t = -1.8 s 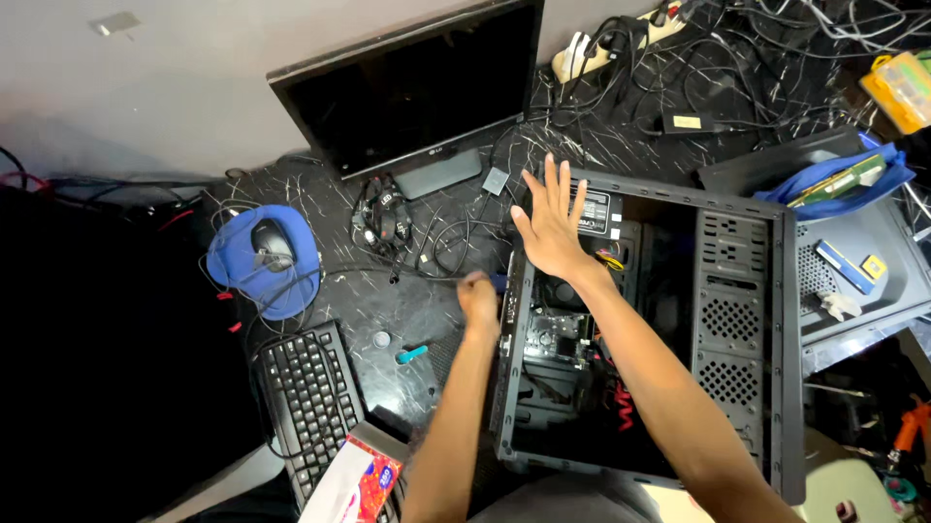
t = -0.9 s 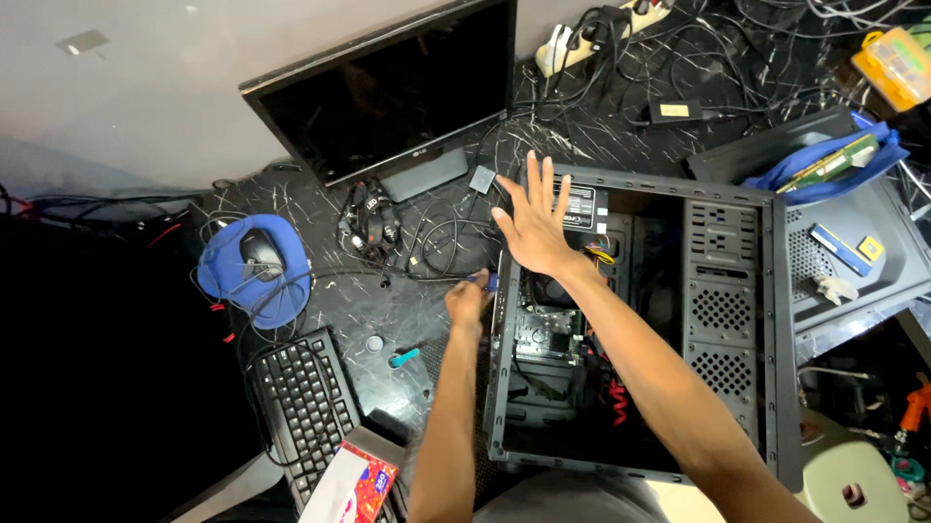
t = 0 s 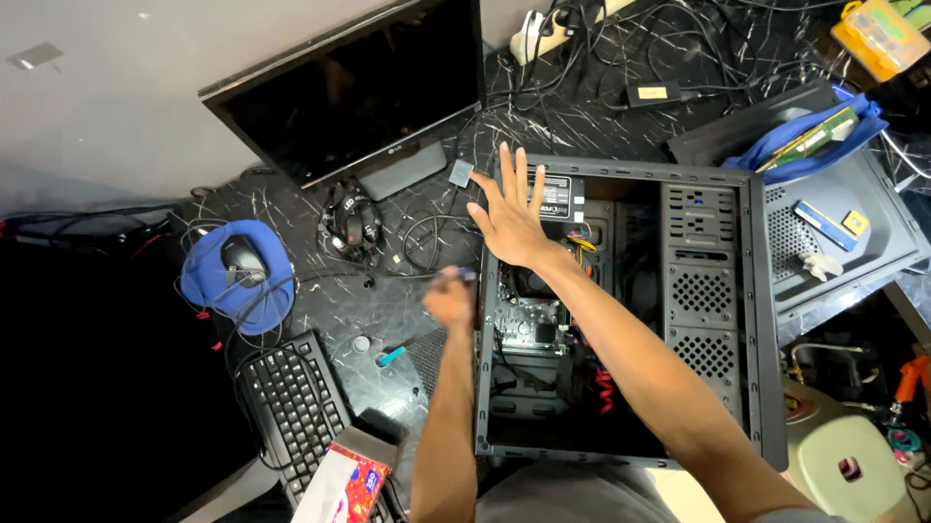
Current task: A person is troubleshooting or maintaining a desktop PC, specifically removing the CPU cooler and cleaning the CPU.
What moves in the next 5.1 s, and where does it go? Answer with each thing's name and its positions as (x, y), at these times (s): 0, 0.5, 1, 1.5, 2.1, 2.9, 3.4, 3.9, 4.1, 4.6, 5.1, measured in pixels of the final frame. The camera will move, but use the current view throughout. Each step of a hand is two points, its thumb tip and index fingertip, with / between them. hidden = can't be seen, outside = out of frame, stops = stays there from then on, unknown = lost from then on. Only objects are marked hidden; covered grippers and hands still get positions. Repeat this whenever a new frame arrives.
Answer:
green-handled screwdriver: hidden hidden hidden hidden hidden hidden hidden hidden hidden (759, 309) (920, 296)
VGA cable with blue plug: (464, 275) (450, 262) stops
left hand: (452, 270)/(452, 278) (466, 244)/(447, 253) (475, 218)/(478, 225) (438, 210)/(449, 220) (480, 331)/(468, 307) (574, 376)/(556, 346) (561, 340)/(556, 317) (605, 348)/(593, 329) (690, 332)/(685, 313) (882, 336)/(900, 319) (856, 316)/(836, 278)
right hand: (468, 201)/(470, 176) (462, 207)/(466, 181) (464, 206)/(466, 181) (471, 206)/(471, 183) (520, 232)/(503, 212) (658, 344)/(644, 322) (696, 320)/(669, 305) (717, 319)/(691, 312) (792, 309)/(770, 291) (749, 336)/(770, 311) outside

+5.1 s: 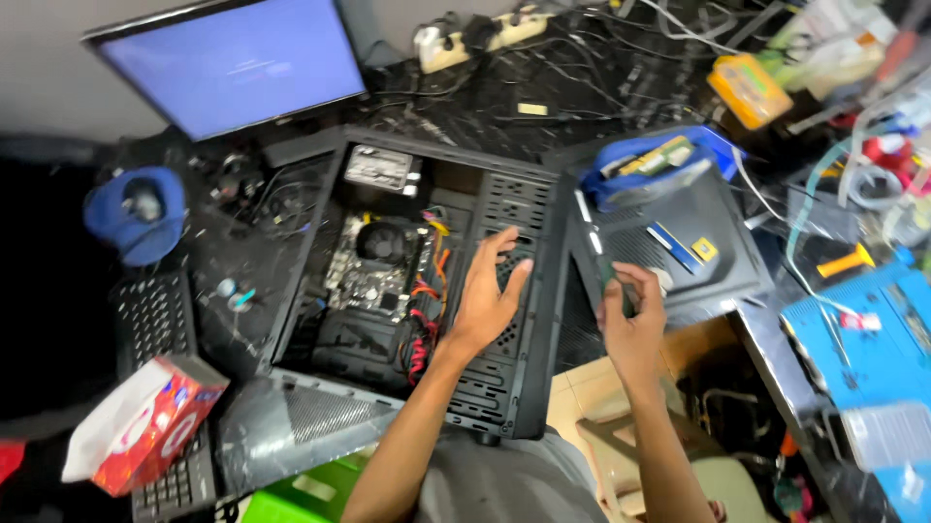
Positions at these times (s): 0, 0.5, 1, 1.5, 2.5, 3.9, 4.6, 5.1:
green-handled screwdriver: (602, 261) (434, 245) (396, 259) (378, 276) (347, 257) (344, 259) (364, 252) (451, 233)
left hand: (524, 261)/(515, 228) (354, 286)/(333, 267) (377, 301)/(343, 231) (374, 289)/(367, 227) (374, 280)/(368, 227) (380, 282)/(372, 232) (383, 284)/(373, 225) (368, 276)/(365, 215)
right hand: (616, 282)/(613, 267) (429, 248)/(437, 215) (390, 267)/(390, 249) (370, 284)/(371, 265) (343, 265)/(342, 254) (336, 271)/(331, 251) (357, 265)/(353, 251) (467, 216)/(468, 209)

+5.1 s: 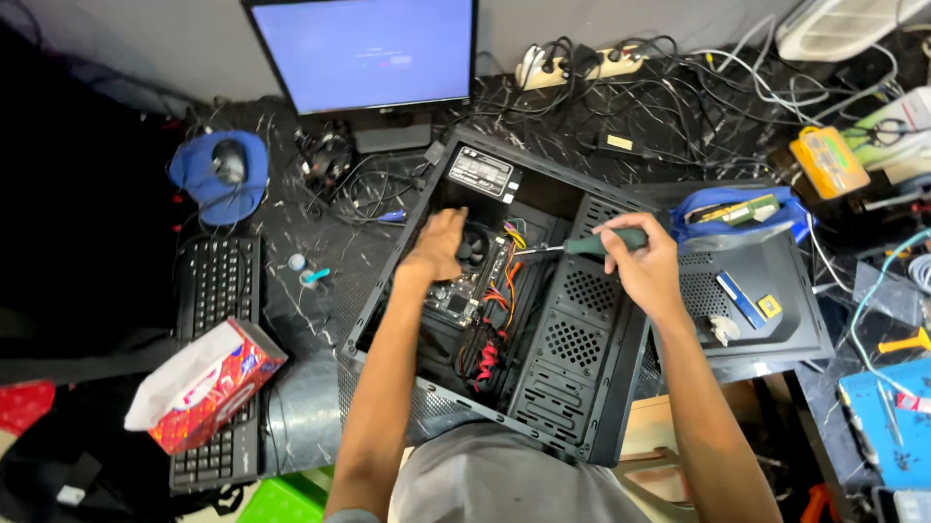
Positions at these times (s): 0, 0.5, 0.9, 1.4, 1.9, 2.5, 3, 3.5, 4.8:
green-handled screwdriver: (585, 245) (607, 259) (604, 260) (590, 246) (568, 249) stops
left hand: (456, 273)/(464, 212) (435, 234)/(446, 220) (433, 229)/(441, 232) (440, 223)/(437, 230) (444, 219)/(440, 228) (443, 221)/(440, 227) (440, 225)/(440, 233) (444, 228)/(446, 223) (454, 256)/(483, 208)
right hand: (607, 232)/(608, 224) (646, 251)/(646, 251) (642, 248)/(641, 249) (624, 242)/(623, 241) (603, 244)/(600, 244) stops

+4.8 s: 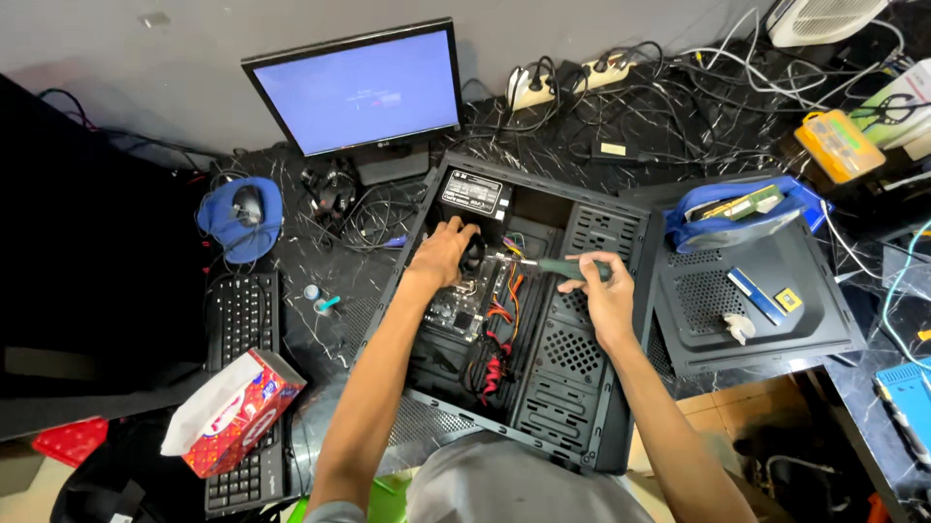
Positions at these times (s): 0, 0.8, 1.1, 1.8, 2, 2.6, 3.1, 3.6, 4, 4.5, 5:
round CPU cooler with fan: (465, 256) (444, 296) (422, 311) (377, 320) (378, 323) (550, 311) (683, 378) (706, 432) (728, 434) (746, 453) (614, 428)
green-handled screwdriver: (553, 266) (560, 264) (557, 265) (553, 267) (550, 271) (673, 334) (717, 399) (681, 377) hidden hidden hidden
crumpled white tissue: (739, 327) (739, 327) (739, 327) (739, 327) (739, 327) (739, 327) (739, 327) (739, 327) (739, 327) (743, 333) (688, 357)
left hand: (450, 280)/(474, 232) (401, 298)/(427, 287) (368, 312)/(458, 271) (328, 326)/(414, 276) (327, 327)/(410, 280) (510, 286)/(578, 288) (646, 367)/(726, 359) (667, 424)/(724, 411) (688, 428)/(744, 425) (703, 440)/(767, 445) (567, 434)/(622, 413)
right hand: (586, 256)/(582, 257) (603, 262)/(599, 260) (602, 264)/(597, 261) (597, 264)/(592, 260) (597, 267)/(592, 264) (720, 366)/(724, 355) (728, 418)/(723, 391) (679, 390)/(682, 378) (725, 366)/(724, 356) (756, 347)/(752, 341) (714, 394)/(727, 385)

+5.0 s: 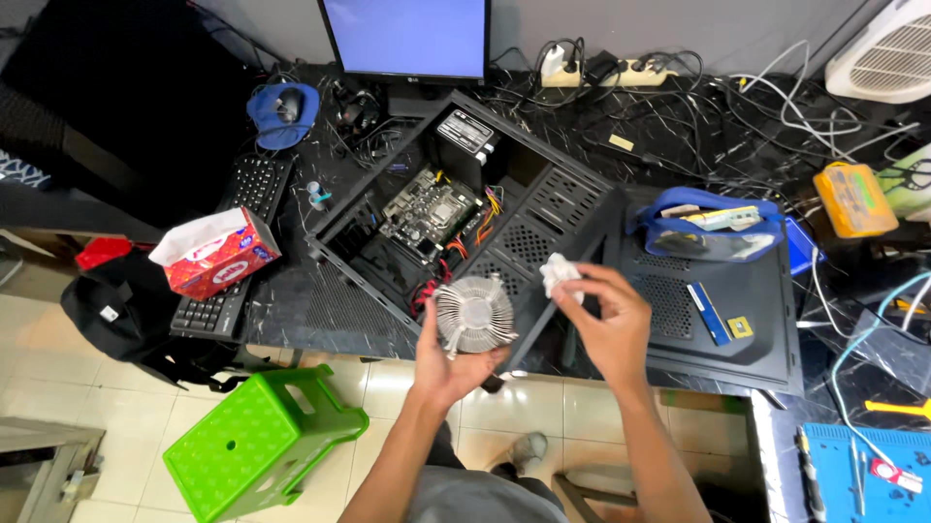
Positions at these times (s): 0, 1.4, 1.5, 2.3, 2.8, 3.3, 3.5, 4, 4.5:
round CPU cooler with fan: (474, 314) (351, 142) (352, 142) (348, 125) (358, 146) (354, 141) (350, 135) (351, 138) (339, 140)
crumpled white tissue: (560, 276) (451, 177) (446, 173) (431, 170) (408, 169) (420, 166) (454, 168) (485, 174) (494, 174)
left hand: (426, 294)/(484, 301) (315, 130)/(357, 132) (319, 129)/(358, 131) (318, 116)/(353, 115) (326, 133)/(374, 139) (321, 129)/(370, 134) (320, 124)/(364, 124) (317, 127)/(368, 129) (299, 127)/(357, 132)
right hand: (553, 293)/(564, 286) (425, 153)/(450, 138) (419, 147)/(445, 128) (423, 148)/(426, 142) (395, 141)/(396, 145) (407, 128)/(407, 137) (434, 135)/(433, 144) (461, 142)/(470, 145) (460, 145)/(459, 155)

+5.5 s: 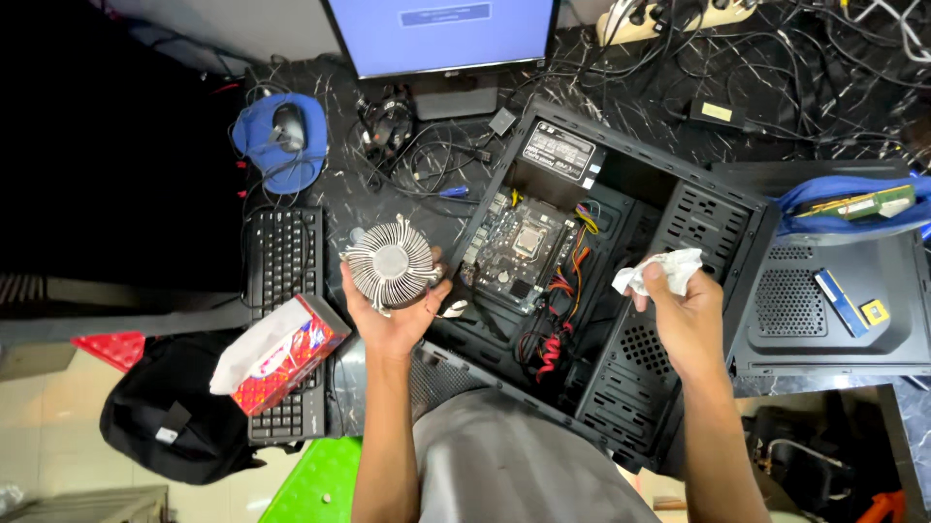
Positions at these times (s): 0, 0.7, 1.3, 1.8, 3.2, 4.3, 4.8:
round CPU cooler with fan: (391, 263) (330, 414) (368, 372) (371, 374) (361, 396) (358, 376) hidden
crumpled white tissue: (659, 272) (538, 297) (544, 338) (593, 337) (620, 346) (509, 302) (558, 279)
left hand: (342, 264)/(408, 245) (282, 418)/(346, 370) (331, 365)/(359, 362) (338, 367)/(362, 367) (365, 403)/(347, 396) (375, 403)/(325, 367) (408, 317)/(385, 267)
right hand: (652, 260)/(636, 284) (526, 302)/(526, 288) (528, 340)/(534, 328) (576, 341)/(578, 325) (609, 355)/(604, 343) (492, 306)/(497, 294) (554, 295)/(570, 284)

